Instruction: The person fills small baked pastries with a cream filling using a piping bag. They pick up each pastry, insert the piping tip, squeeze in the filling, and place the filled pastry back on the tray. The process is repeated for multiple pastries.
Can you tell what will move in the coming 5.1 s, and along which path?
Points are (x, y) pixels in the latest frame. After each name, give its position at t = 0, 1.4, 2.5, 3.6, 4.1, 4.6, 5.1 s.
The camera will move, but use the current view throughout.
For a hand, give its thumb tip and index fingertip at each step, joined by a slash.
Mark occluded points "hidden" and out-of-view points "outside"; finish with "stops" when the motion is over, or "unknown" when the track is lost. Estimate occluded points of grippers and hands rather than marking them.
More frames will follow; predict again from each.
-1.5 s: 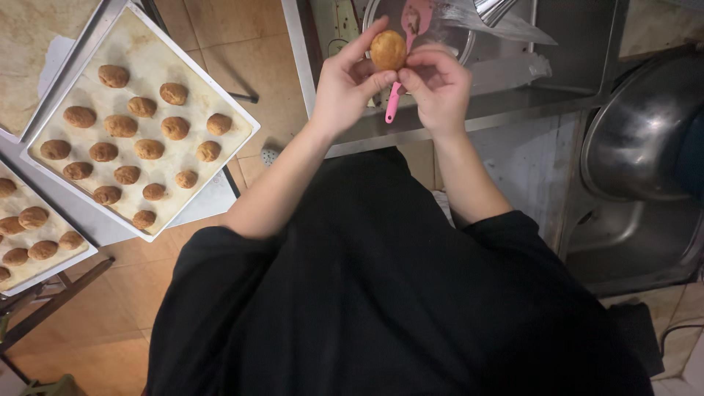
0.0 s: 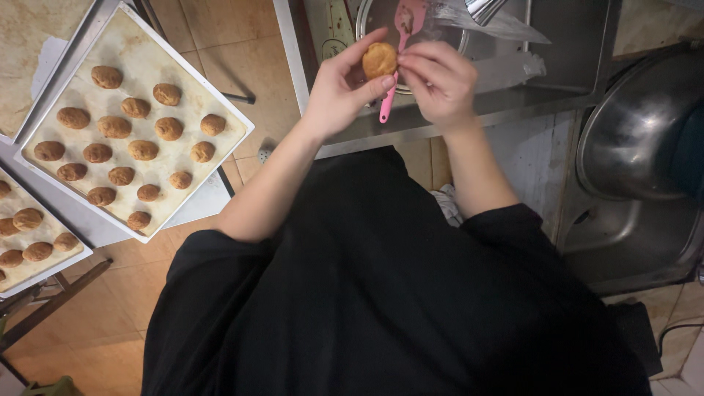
left hand: (390, 83)/(383, 31) (382, 81)/(385, 33) (381, 83)/(390, 53) (354, 55)/(375, 34) (374, 69)/(380, 32) (387, 76)/(380, 28) (389, 76)/(384, 31)
right hand: (403, 65)/(404, 58) (410, 63)/(412, 51) (401, 77)/(409, 73) (400, 61)/(404, 47) (396, 70)/(406, 51) (406, 68)/(410, 57) (410, 67)/(409, 58)

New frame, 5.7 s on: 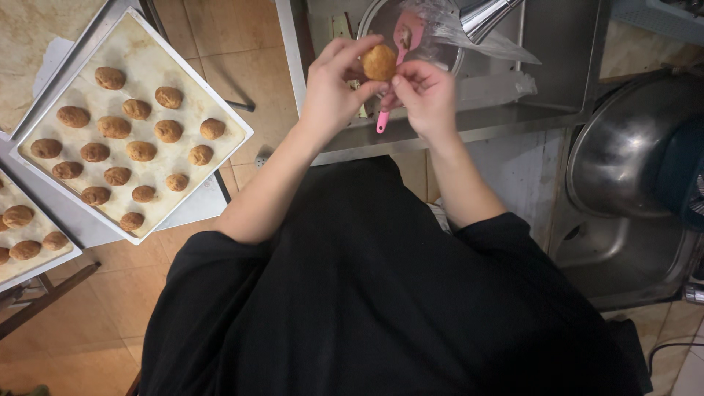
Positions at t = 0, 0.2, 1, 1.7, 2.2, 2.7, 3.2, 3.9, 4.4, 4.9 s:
golden baked pastry: (380, 63) (376, 58) (302, 102) (134, 248) hidden hidden hidden hidden hidden (86, 194)
golden baked pastry: (67, 171) (67, 171) (67, 171) (67, 171) (67, 171) (67, 171) (59, 227) (130, 216) (199, 204) (255, 177)
left hand: (385, 87)/(379, 38) (385, 85)/(374, 31) (304, 126)/(278, 93) (129, 256)/(107, 258) unknown
right hand: (396, 76)/(392, 75) (403, 74)/(395, 73) (410, 70)/(412, 65) (276, 145)/(269, 127) (222, 205)/(220, 193) (232, 220)/(232, 210) (198, 213)/(196, 203) (137, 254)/(132, 246) (110, 264)/(103, 256) (213, 228)/(210, 217)

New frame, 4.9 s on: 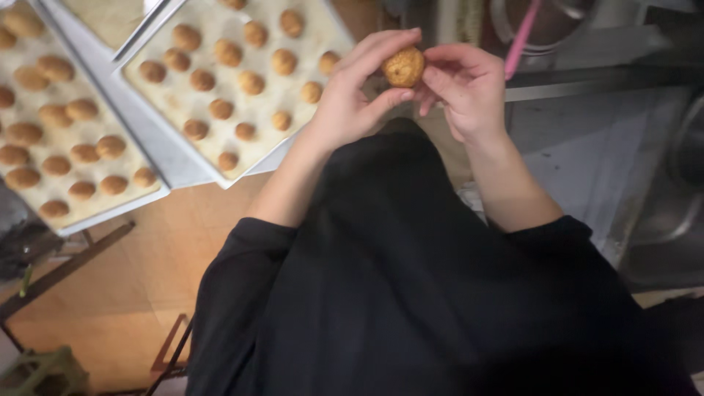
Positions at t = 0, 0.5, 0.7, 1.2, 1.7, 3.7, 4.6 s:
golden baked pastry: (403, 67) (638, 13) outside outside outside hidden (190, 148)
browned baked pastry: (329, 63) (329, 63) (329, 63) (329, 63) (329, 63) (329, 63) (320, 81)
left hand: (413, 98)/(413, 37) (626, 42)/outside (647, 38)/outside (641, 23)/outside (640, 7)/outside (199, 127)/(191, 130) (191, 156)/(170, 146)
right hand: (429, 70)/(427, 53) (642, 12)/(625, 8) (652, 3)/(628, 2) outside outside (342, 115)/(340, 109) (319, 95)/(315, 69)

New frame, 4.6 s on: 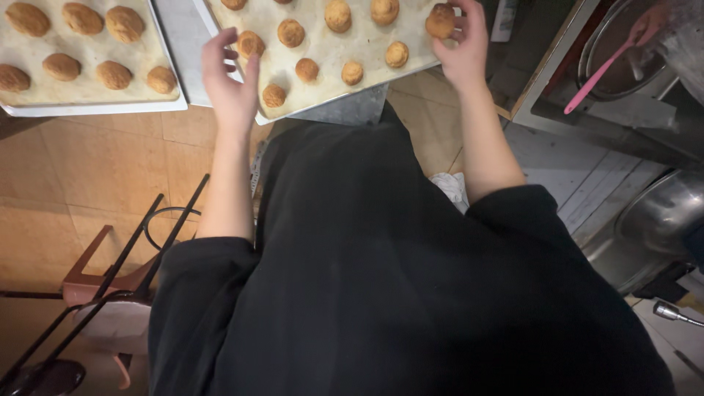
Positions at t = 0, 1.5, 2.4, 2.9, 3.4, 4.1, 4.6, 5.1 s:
browned baked pastry: (441, 22) (540, 150) outside outside outside outside outside outside
left hand: (255, 58)/(233, 32) (520, 148)/(544, 144) outside outside outside outside outside outside
right hand: (434, 39)/(452, 3) (522, 162)/(545, 126) outside outside outside outside outside outside

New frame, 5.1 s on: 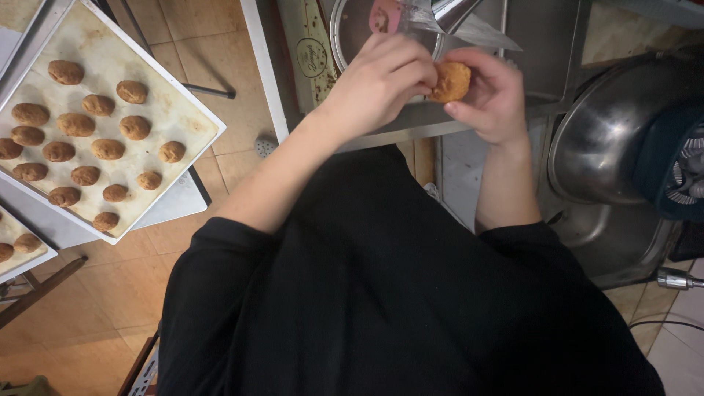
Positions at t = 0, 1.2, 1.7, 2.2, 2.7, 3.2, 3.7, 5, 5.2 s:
golden baked pastry: (30, 172) (30, 172) (30, 172) (30, 172) (30, 172) hidden hidden (84, 197) (96, 191)
browned baked pastry: (450, 81) (466, 78) (461, 82) (466, 82) (435, 77) (221, 192) (183, 172) (137, 181) (137, 181)
left hand: (429, 94)/(427, 82) (438, 94)/(442, 78) (435, 97)/(433, 86) (444, 103)/(450, 88) (342, 124)/(336, 106) (222, 239)/(214, 240) (158, 277)/(160, 274) (122, 180)/(115, 179) (132, 172)/(128, 171)
right hand: (448, 105)/(452, 56) (474, 100)/(469, 48) (465, 103)/(461, 53) (460, 101)/(464, 49) (436, 85)/(448, 35) (277, 156)/(260, 130) (236, 134)/(220, 115) (216, 156)/(214, 149) (209, 174)/(208, 166)

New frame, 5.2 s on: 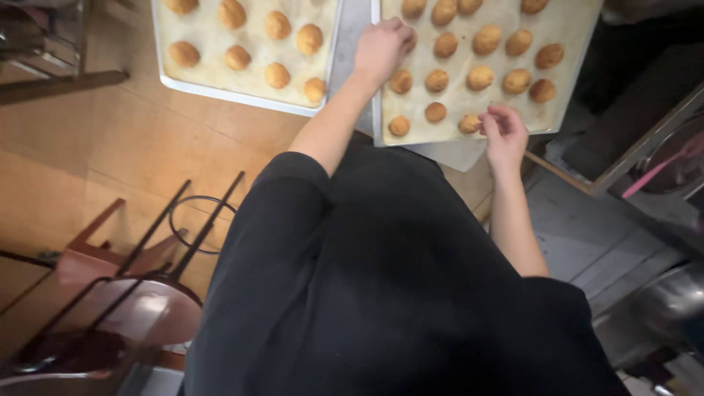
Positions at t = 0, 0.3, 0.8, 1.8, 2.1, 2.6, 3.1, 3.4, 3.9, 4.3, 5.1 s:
golden baked pastry: (405, 40) (410, 36) (390, 42) stops
golden baked pastry: (277, 76) (277, 76) (277, 76) (277, 76) (237, 39) (287, 80) (509, 215) (601, 262) (677, 276) (699, 273) outside
left hand: (410, 45)/(407, 40) (413, 50)/(414, 31) (276, 54)/(267, 39) (208, 18)/outside (212, 28)/(211, 10) (295, 73)/(298, 68) (453, 160)/(453, 154) (531, 197)/(528, 193) (601, 198)/(606, 195) (622, 220)/(614, 218) (649, 224)/(648, 219)
right hand: (487, 118)/(490, 110) (478, 125)/(482, 118) (421, 70)/(420, 63) (290, 78)/(295, 55) (265, 65)/(265, 36) (298, 86)/(314, 60) (447, 170)/(476, 161) (524, 208)/(556, 206) (597, 231)/(627, 229) (618, 233)/(648, 228) (643, 238)/(673, 228)

